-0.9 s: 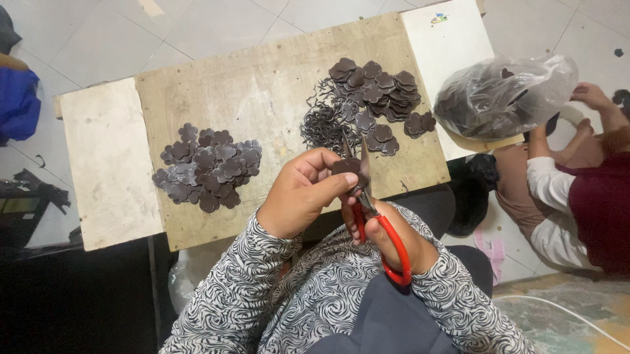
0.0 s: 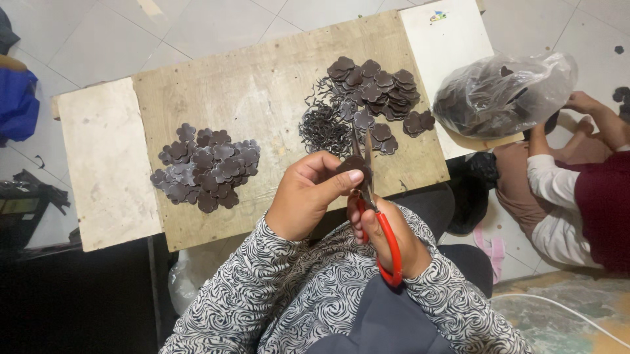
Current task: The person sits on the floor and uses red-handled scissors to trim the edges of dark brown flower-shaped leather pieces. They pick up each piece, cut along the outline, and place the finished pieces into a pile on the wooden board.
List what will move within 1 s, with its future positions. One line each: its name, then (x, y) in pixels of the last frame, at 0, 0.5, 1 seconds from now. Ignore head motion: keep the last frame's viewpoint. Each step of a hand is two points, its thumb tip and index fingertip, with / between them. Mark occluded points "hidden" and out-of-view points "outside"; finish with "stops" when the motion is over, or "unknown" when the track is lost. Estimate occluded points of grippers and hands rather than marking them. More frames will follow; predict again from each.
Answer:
left hand: (354, 175)/(348, 178) (348, 171)/(345, 170) (342, 165)/(339, 163)

